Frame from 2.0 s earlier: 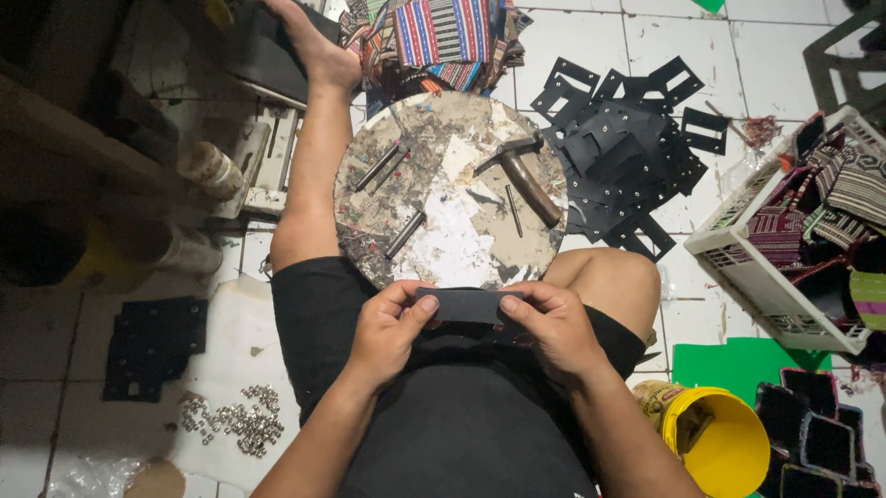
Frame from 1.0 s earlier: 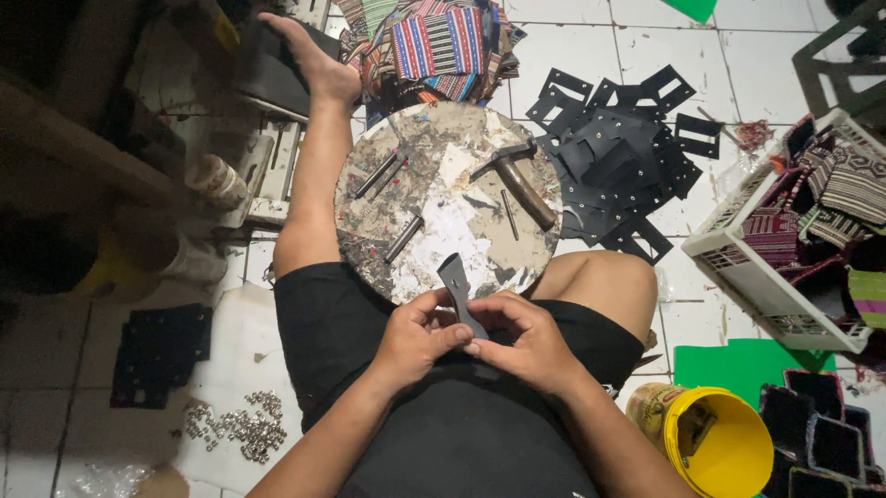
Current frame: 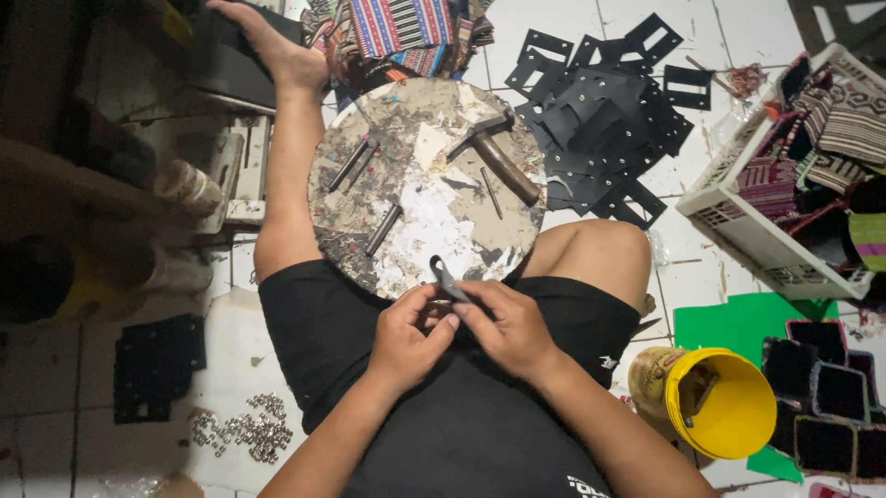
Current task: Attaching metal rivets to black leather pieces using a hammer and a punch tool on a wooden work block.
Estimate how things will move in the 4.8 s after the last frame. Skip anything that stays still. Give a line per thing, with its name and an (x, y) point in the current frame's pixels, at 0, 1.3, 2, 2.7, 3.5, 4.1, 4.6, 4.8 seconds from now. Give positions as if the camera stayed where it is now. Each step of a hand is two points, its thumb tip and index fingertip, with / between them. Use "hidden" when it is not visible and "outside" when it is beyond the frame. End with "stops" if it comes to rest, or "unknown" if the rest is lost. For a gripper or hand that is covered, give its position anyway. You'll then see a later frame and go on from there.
black leather piece with slot: (447, 281) (440, 277) (456, 283) (427, 282) (343, 294) (152, 356) hidden hidden
left hand: (456, 317)/(452, 294) (420, 291)/(423, 311) (444, 315)/(446, 341) (407, 291)/(411, 261) (303, 302)/(317, 277) (210, 397)/(201, 395) (294, 298)/(253, 283) (288, 304)/(235, 287)
right hand: (460, 305)/(454, 281) (463, 306)/(466, 264) (483, 286)/(479, 302) (462, 309)/(460, 303) (462, 293)/(456, 281) (565, 250)/(565, 251) (570, 256)/(589, 236) (563, 253)/(584, 236)

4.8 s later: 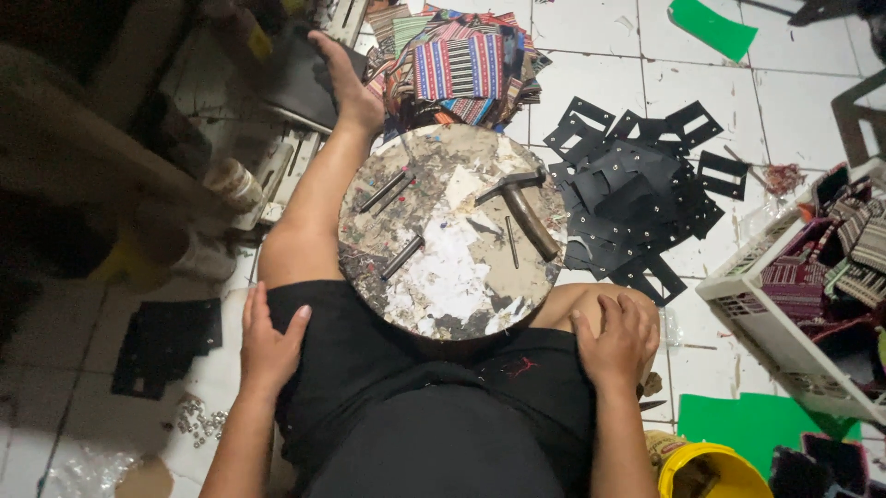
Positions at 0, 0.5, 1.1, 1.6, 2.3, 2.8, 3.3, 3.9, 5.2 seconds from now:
black leather piece with slot: hidden hidden hidden hidden hidden (610, 265) (684, 271) (646, 271) (461, 263)
left hand: (305, 308)/(260, 283) (274, 275)/(244, 257) (338, 267)/(302, 219) (337, 240)/(314, 206) (329, 237)/(307, 225) (334, 232)/(295, 215) (333, 235)/(299, 209) (381, 307)/(393, 320) (406, 408)/(430, 376)
right hand: (577, 312)/(601, 298) (518, 313)/(504, 320) (525, 282)/(515, 295) (564, 301)/(562, 309) (603, 230)/(618, 232) (619, 249)/(631, 251) (688, 281)/(700, 288) (661, 280)/(671, 285) (553, 243)/(555, 235)

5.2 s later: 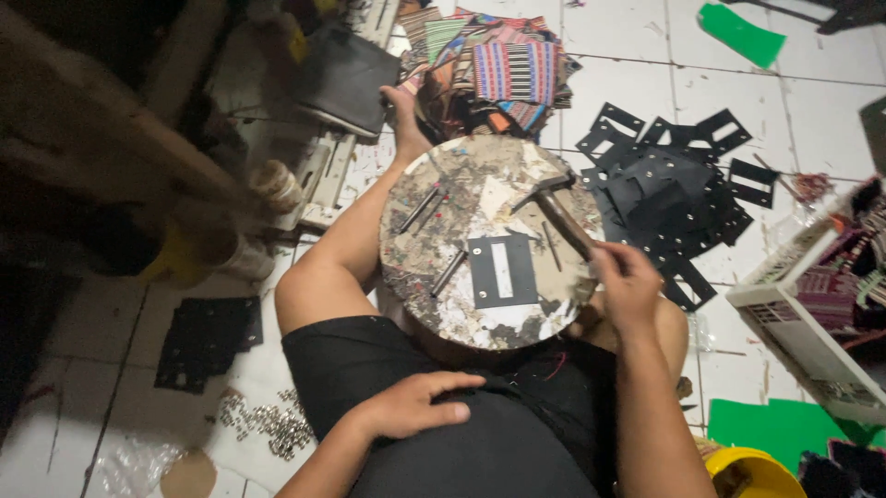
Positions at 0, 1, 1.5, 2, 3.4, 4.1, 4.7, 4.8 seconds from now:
left hand: (464, 412)/(481, 381) outside outside outside outside outside (461, 447)/(499, 426) (438, 415)/(454, 413)
right hand: (599, 253)/(600, 245) (634, 298)/(638, 298) (635, 300)/(636, 303) (635, 300)/(639, 303) (637, 300)/(640, 303) (645, 297)/(652, 300) (649, 299)/(658, 303) (650, 300)/(661, 302)

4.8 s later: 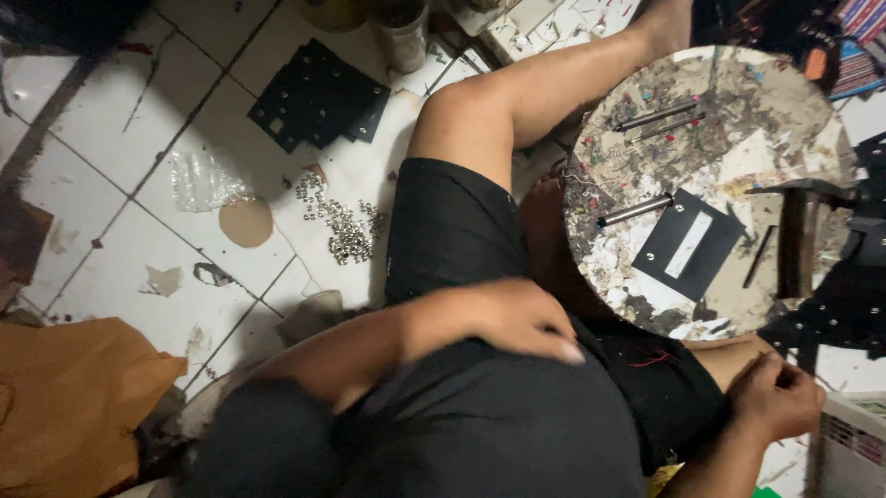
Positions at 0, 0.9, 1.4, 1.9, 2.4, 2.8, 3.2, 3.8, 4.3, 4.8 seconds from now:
black leather piece with slot: (688, 245) (688, 245) (688, 245) (688, 245) (688, 245) (688, 245) (689, 243) (717, 265) (707, 344) (689, 359)
left hand: (577, 358)/(567, 352) (327, 230)/(323, 226) (327, 191)/(321, 184) (645, 318)/(647, 320) (671, 319)/(676, 305) (628, 213)/(647, 195) (675, 306)/(701, 285) (731, 272)/(726, 269) (747, 333)/(736, 343) (728, 354)/(715, 362)
right hand: (778, 360)/(784, 368) (772, 363)/(773, 367) (796, 371)/(799, 371) (682, 348)/(697, 330) (695, 343)/(696, 330) (687, 341)/(688, 330) (700, 350)/(698, 336) (700, 356)/(700, 349) (779, 389)/(790, 385) (771, 389)/(783, 387)

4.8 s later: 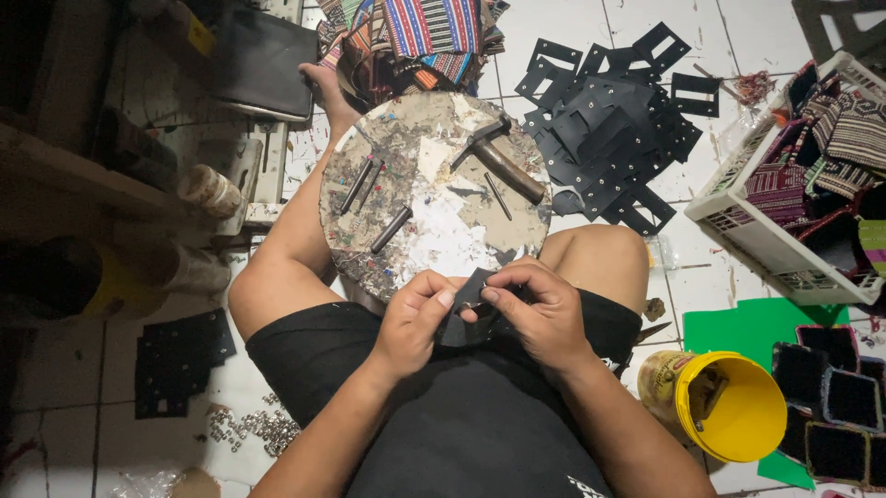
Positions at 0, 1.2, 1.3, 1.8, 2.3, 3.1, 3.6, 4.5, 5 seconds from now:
black leather piece with slot: (468, 307) (445, 330) (443, 326) (434, 238) stops
left hand: (448, 293)/(456, 303) (452, 334)/(452, 317) (448, 330)/(448, 312) (374, 291)/(366, 274) (395, 292)/(387, 274) (173, 393)/(157, 389) (247, 416)/(245, 409) (264, 391)/(263, 392) (262, 396)/(253, 399)
right hand: (484, 290)/(489, 282) (461, 325)/(454, 318) (457, 318)/(449, 315) (471, 256)/(459, 247) (455, 287)/(460, 262) (613, 248)/(621, 247) (605, 253)/(609, 250) (599, 255)/(602, 255) (595, 253)/(602, 255)

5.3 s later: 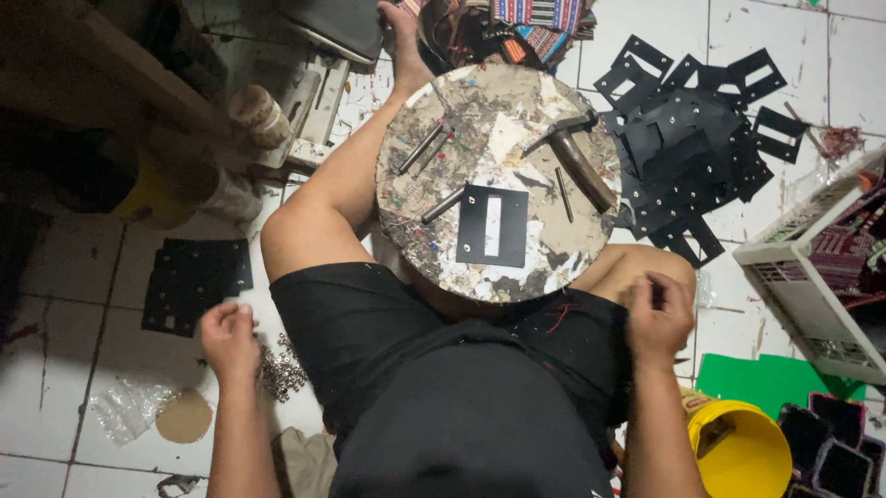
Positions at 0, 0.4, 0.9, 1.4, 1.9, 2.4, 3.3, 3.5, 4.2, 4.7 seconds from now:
small metal rivet: hidden (483, 317) (507, 288) (513, 253) stops
left hand: (249, 307)/(236, 305) (478, 312)/(475, 302) (497, 300)/(495, 281) (506, 306)/(509, 264) stops
right hand: (637, 278)/(644, 274) (489, 325)/(483, 312) (515, 289)/(515, 284) (517, 250)/(518, 247) stops

